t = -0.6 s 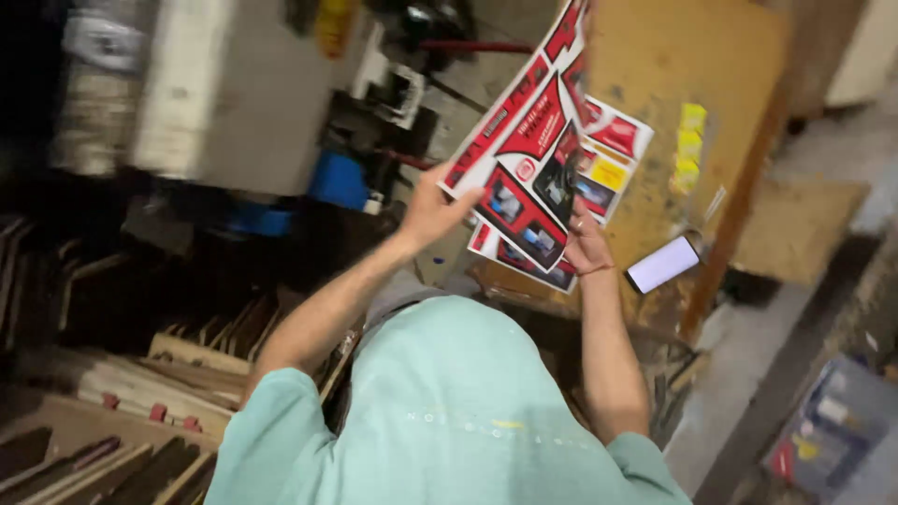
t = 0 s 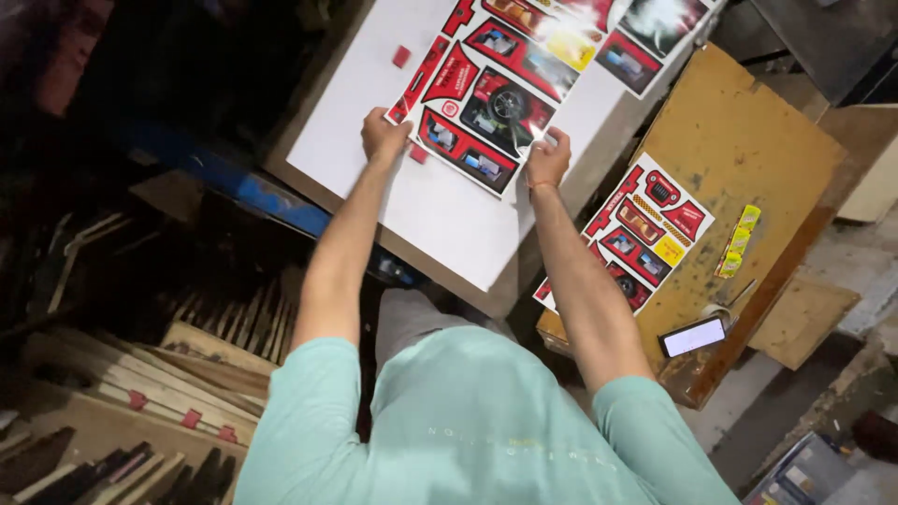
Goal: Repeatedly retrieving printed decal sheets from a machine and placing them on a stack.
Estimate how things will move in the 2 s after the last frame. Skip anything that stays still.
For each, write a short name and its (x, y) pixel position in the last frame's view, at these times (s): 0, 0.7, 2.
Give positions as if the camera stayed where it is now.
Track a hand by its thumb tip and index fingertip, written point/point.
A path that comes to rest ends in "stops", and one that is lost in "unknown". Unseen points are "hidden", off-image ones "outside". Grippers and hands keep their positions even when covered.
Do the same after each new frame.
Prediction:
red and black printed decal sheet: (498, 84) (413, 74) hidden
red and black printed decal sheet: (631, 241) (631, 241) (558, 179)
left hand: (410, 126)/(397, 118) (384, 175)/(370, 159) (555, 244)/(556, 230)
right hand: (540, 148)/(551, 132) (557, 267)/(589, 280) (615, 274)/(617, 244)

